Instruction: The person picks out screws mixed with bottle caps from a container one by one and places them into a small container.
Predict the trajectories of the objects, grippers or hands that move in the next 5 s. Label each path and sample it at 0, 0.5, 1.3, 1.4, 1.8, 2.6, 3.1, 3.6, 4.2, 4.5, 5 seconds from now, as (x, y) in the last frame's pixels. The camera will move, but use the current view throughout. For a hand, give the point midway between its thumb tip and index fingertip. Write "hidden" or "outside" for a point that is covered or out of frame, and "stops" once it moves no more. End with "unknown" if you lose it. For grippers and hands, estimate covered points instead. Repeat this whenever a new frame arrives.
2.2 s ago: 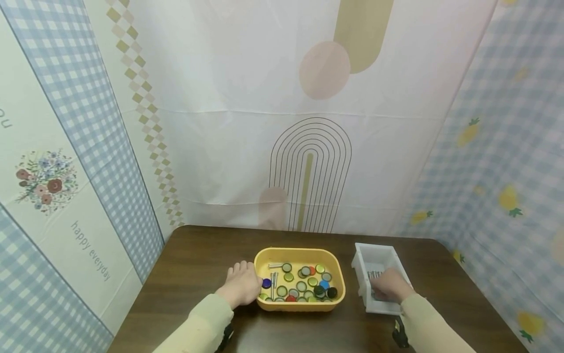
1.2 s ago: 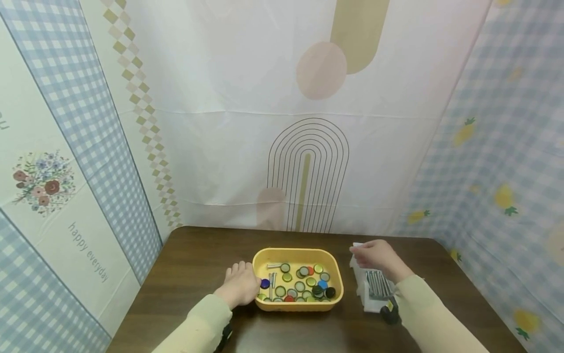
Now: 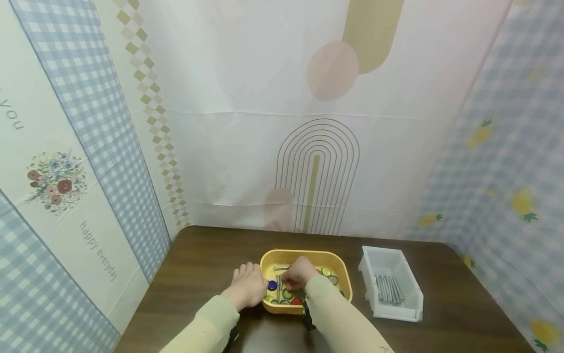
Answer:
long silver screw: (281, 288) (282, 288) (282, 286) (282, 286) (282, 286) (327, 255) (364, 248) (378, 266) hidden hidden hidden
right hand: (285, 279) (285, 279) (285, 281) (285, 280) (286, 279) (327, 252) (367, 247) (380, 263) (383, 279) stops

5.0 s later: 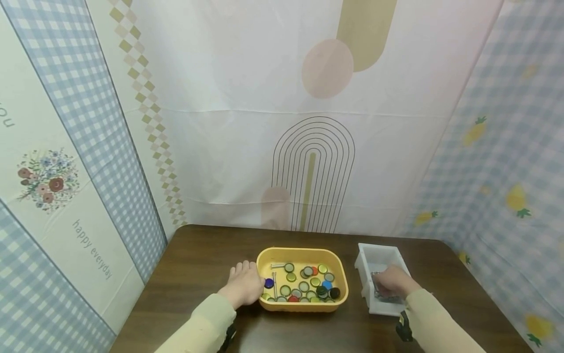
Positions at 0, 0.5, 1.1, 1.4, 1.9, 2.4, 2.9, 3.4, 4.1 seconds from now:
right hand: (381, 283) (382, 279) (361, 250) (325, 253) (286, 276) (280, 277) stops

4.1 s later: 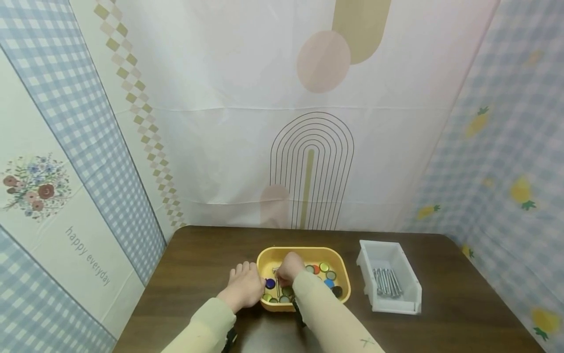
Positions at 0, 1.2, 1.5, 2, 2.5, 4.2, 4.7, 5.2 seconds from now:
long silver screw: (278, 284) (311, 267) (319, 268) (326, 260) (347, 255) hidden hidden hidden
right hand: (281, 277) (311, 257) (320, 258) (326, 254) (348, 250) unknown

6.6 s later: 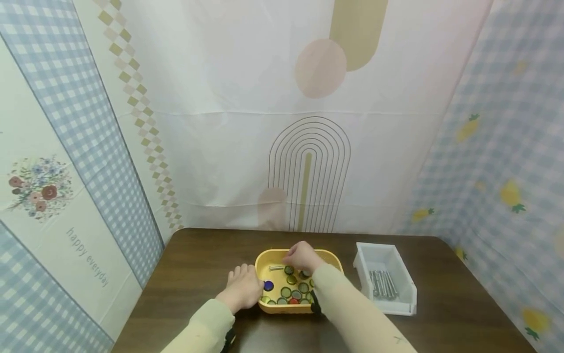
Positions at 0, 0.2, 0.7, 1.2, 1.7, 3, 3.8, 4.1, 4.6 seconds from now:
silver screw: (277, 268) (277, 268) (275, 268) (274, 272) (281, 274) (279, 272) (290, 264) (295, 264) (323, 257)
right hand: (288, 263) (277, 267) (276, 269) (279, 272) (286, 276) (281, 271) (291, 266) (297, 266) (324, 258)

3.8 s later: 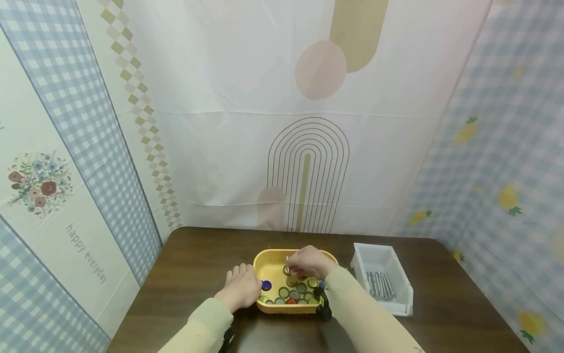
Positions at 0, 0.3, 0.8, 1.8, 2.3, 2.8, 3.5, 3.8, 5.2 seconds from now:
silver screw: (288, 264) (293, 263) (321, 258) (370, 265) (370, 279) (371, 282) hidden hidden hidden
right hand: (289, 265) (294, 266) (322, 258) (373, 265) (375, 283) (373, 283) (375, 285) (375, 265) (266, 291)

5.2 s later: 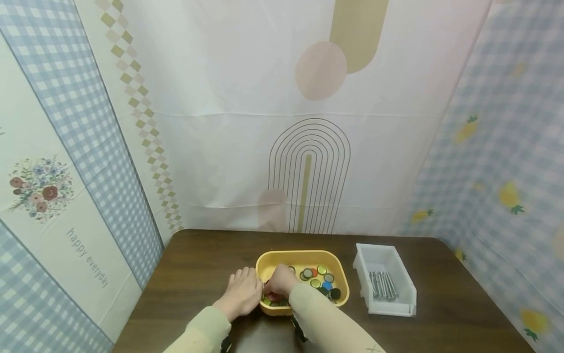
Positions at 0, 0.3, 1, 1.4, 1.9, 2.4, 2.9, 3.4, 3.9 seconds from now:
short silver screw: (265, 287) (271, 287) (272, 285) (272, 285) (272, 285) (273, 284) (307, 263) (355, 256) (375, 266)
right hand: (270, 292) (276, 290) (278, 289) (277, 289) (278, 288) (280, 287) (310, 266) (355, 258) (381, 270)

